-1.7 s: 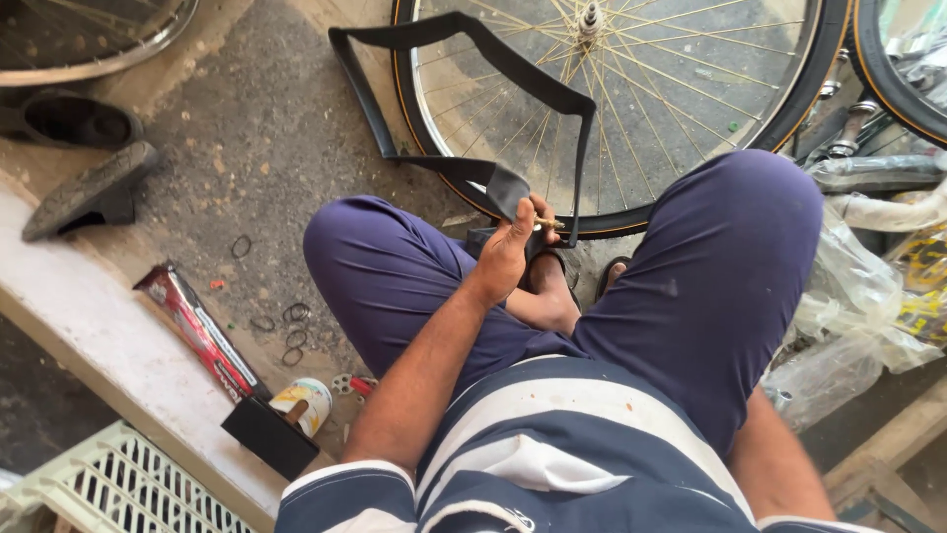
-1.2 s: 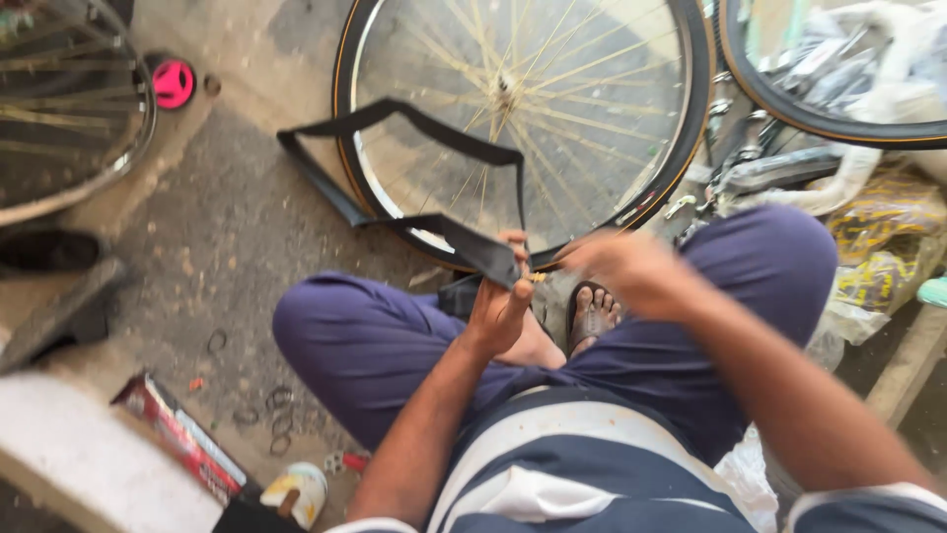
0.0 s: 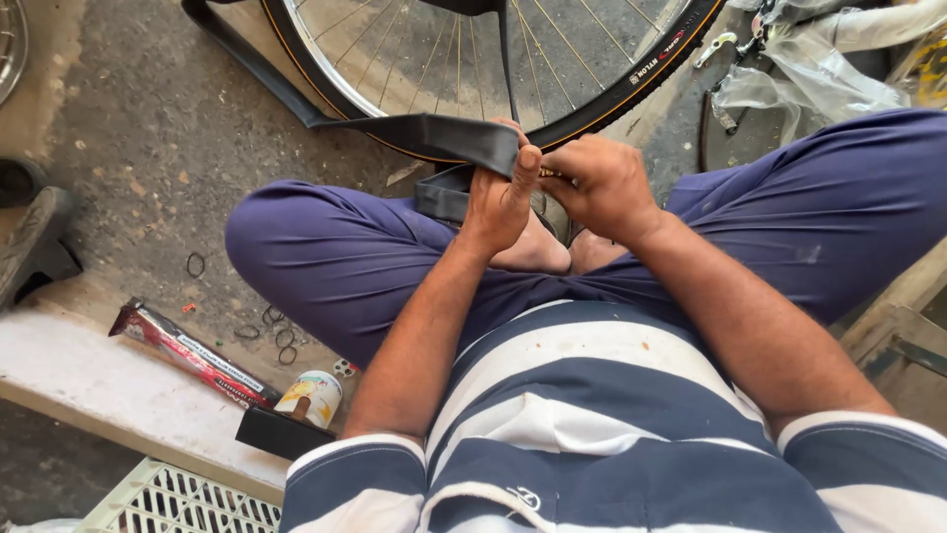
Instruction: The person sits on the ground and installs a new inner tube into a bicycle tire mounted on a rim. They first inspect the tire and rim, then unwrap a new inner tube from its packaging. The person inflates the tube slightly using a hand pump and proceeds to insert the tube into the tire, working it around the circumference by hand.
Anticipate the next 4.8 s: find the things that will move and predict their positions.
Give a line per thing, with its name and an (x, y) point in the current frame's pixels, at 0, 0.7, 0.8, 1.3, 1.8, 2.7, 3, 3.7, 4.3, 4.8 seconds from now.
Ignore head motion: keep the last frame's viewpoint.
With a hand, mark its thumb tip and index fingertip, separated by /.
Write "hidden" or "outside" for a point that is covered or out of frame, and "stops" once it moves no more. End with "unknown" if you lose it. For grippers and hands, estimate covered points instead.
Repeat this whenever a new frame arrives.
black rubber inner tube: (473, 141) (480, 130) (476, 125) (484, 135) (487, 130) (469, 133) (465, 124) (462, 105) (431, 50) (336, 20)
left hand: (530, 152)/(530, 156) (542, 149)/(521, 155) (544, 150)/(521, 152) (547, 157)/(521, 162) (545, 150)/(520, 161) (524, 148)/(508, 161) (511, 134)/(501, 145) (495, 117)/(497, 129) (435, 47)/(464, 21) (153, 63)/(142, 30)
right hand: (541, 176)/(546, 173) (547, 150)/(536, 161) (543, 154)/(534, 161) (540, 168)/(528, 176) (542, 162)/(532, 165) (529, 170)/(522, 173) (547, 164)/(544, 153) (707, 104)/(710, 92) (515, 225)/(493, 175) (733, 37)/(713, 12)

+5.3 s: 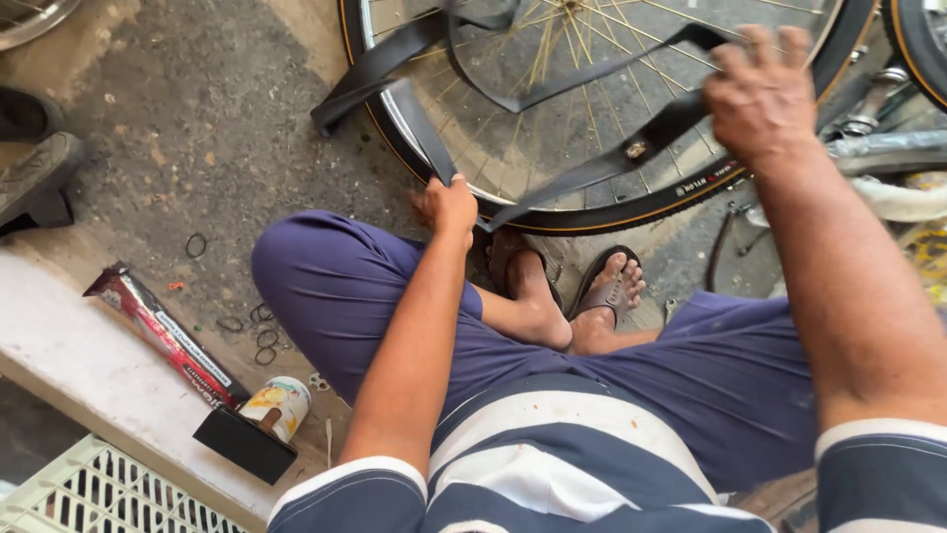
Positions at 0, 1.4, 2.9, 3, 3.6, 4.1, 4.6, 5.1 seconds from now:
black rubber inner tube: (592, 166) (583, 123) (595, 121) (592, 128) (594, 139) stops
spoked bicycle wheel with orange-striped black tire: (584, 44) (575, 84) (592, 94) (579, 99) (564, 112) (556, 112) stops
left hand: (461, 175)/(450, 176) (517, 209)/(514, 196) (556, 241)/(563, 235) (557, 239)/(560, 238) (568, 222)/(570, 213) (561, 228)/(565, 216) (554, 223)/(555, 215) (550, 226)/(558, 215)
right hand: (716, 98)/(711, 98) (622, 206)/(635, 177) (579, 260)/(589, 229) (575, 251)/(586, 231) (580, 246)/(581, 228) (579, 247)/(572, 237) (576, 260)/(570, 236) (570, 251)/(581, 238)

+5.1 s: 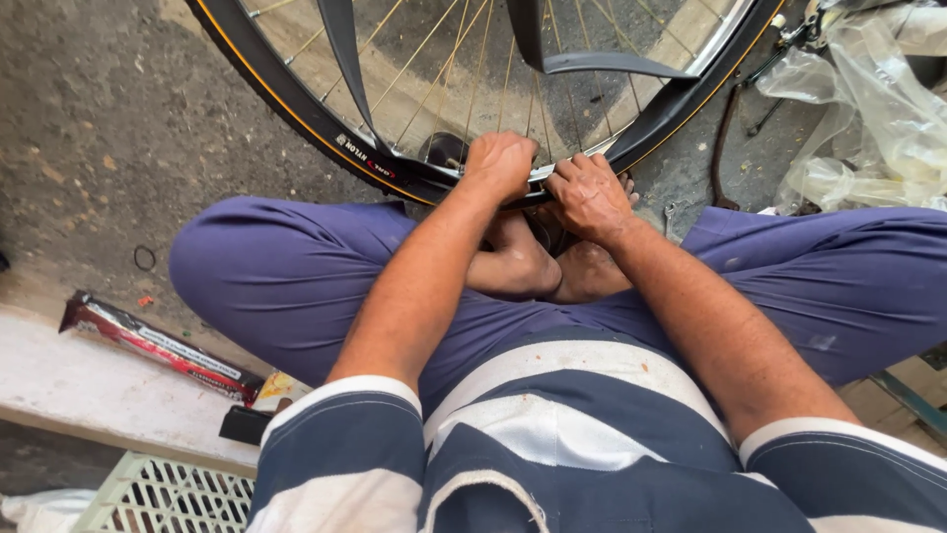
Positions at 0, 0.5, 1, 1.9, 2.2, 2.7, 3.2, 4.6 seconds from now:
black rubber inner tube: (547, 64) (547, 61) (550, 55) (549, 58) (549, 59) (526, 61) (527, 51) (544, 63)
spoked bicycle wheel with orange-striped black tire: (488, 44) (481, 50) (482, 50) (481, 56) (482, 52) outside outside (510, 27)
left hand: (518, 177)/(525, 162) (531, 181)/(532, 152) (536, 182)/(531, 160) (526, 172)/(530, 144) (534, 190)/(524, 143) (529, 208)/(506, 172) (514, 196)/(497, 151) (523, 152)/(515, 134)
right hand: (544, 207)/(554, 189) (557, 197)/(559, 188) (560, 193)/(562, 184) (549, 188)/(557, 170) (556, 179)/(561, 169) (772, 47)/(783, 42) (732, 87)/(732, 80) (544, 157)/(536, 135)

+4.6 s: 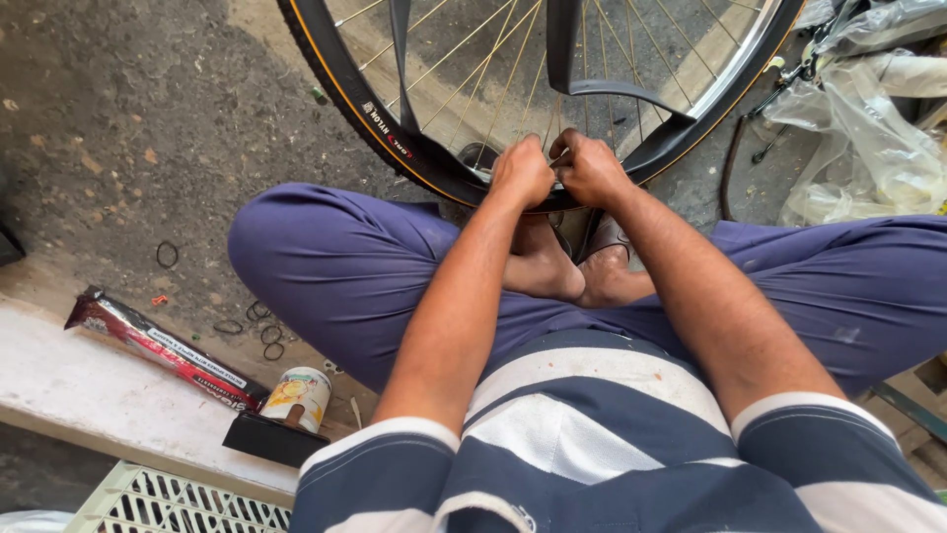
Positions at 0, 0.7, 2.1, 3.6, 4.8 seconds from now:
black rubber inner tube: (570, 86) (562, 84) (552, 93) (526, 89) (563, 76)
spoked bicycle wheel with orange-striped black tire: (540, 52) (512, 37) (507, 30) outside (570, 4)
left hand: (544, 167)/(538, 150) (542, 158)/(541, 149) (546, 171)/(541, 159) (533, 171)/(520, 148) (518, 158)/(509, 120)
right hand: (565, 172)/(557, 152) (761, 107)/(783, 91) (705, 127)/(726, 113) (772, 110)/(780, 103) (802, 68)/(797, 44)

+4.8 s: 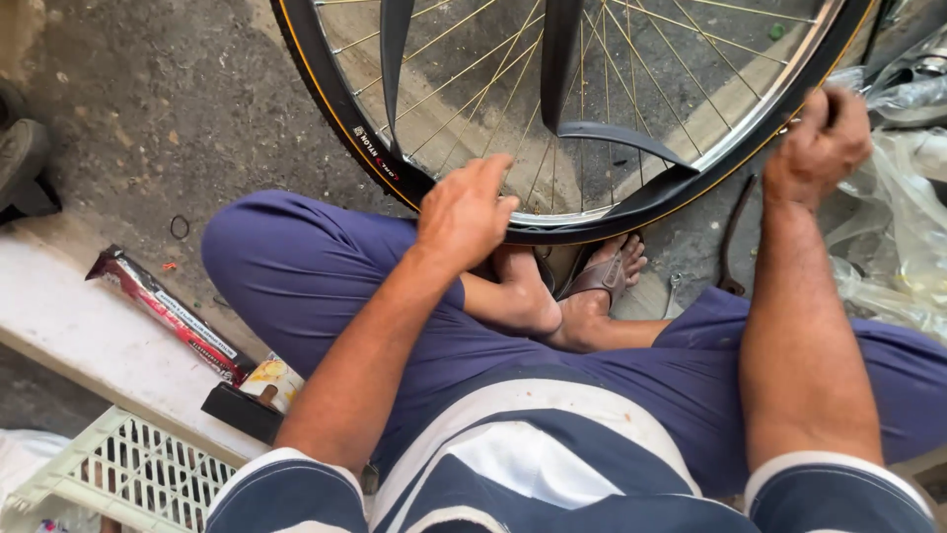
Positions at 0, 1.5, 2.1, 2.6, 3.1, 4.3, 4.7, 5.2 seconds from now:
black rubber inner tube: (559, 127) (556, 122) (544, 120) (550, 121) (552, 119) (560, 117) (538, 42) (737, 73)
spoked bicycle wheel with orange-striped black tire: (570, 59) (532, 89) (513, 92) (526, 87) (527, 88) (533, 61) outside (590, 3)
left hand: (508, 203)/(503, 165) (525, 178)/(532, 176) (530, 197)/(528, 175) (538, 199)/(536, 180) (536, 197)/(536, 177) (541, 195)/(535, 171) (532, 202)/(534, 183) (484, 184)/(481, 172)
right hand: (814, 130)/(811, 105) (590, 210)/(604, 195) (625, 182)/(640, 167) (624, 188)/(638, 173) (623, 189)/(635, 176) (615, 192)/(628, 175) (523, 133)/(520, 86) (833, 104)/(846, 108)

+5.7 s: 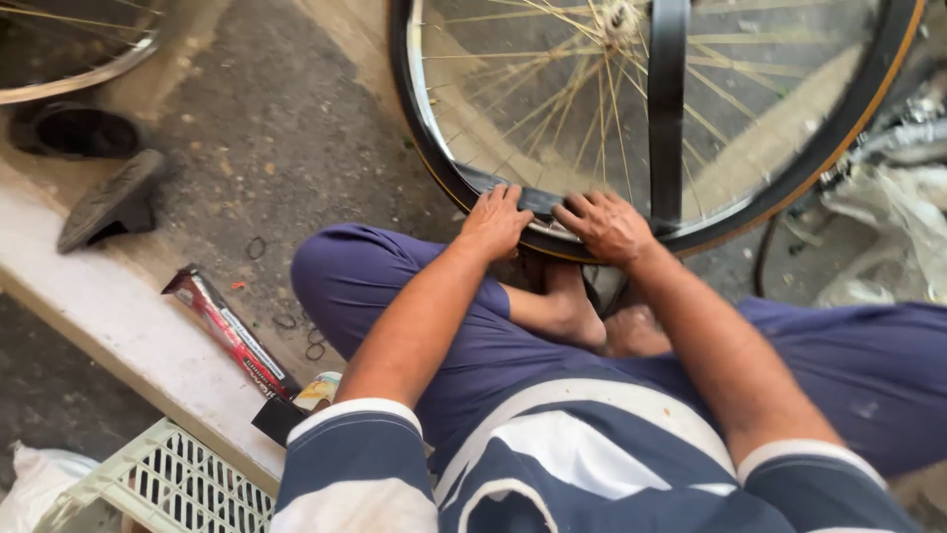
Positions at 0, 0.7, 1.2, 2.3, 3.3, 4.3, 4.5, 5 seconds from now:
black rubber inner tube: (666, 133) (722, 116) (728, 97) (647, 157) (756, 141) (615, 128) (614, 125) (748, 144)
spoked bicycle wheel with orange-striped black tire: (629, 52) (634, 24) (633, 23) (630, 67) (605, 101) (637, 61) (631, 49) (622, 55)
left hand: (515, 251)/(527, 222) (540, 234)/(556, 219) (554, 228)/(565, 212) (498, 178)/(495, 180) (580, 207)/(588, 198) (523, 199)/(525, 198) (506, 187)/(505, 186) (540, 219)/(551, 201)
right hand: (582, 227)/(558, 205) (608, 269)/(610, 214) (628, 255)/(622, 224) (839, 72)/(836, 56) (639, 228)/(641, 201) (701, 61)/(710, 41) (752, 76)/(770, 85) (607, 195)/(593, 176)

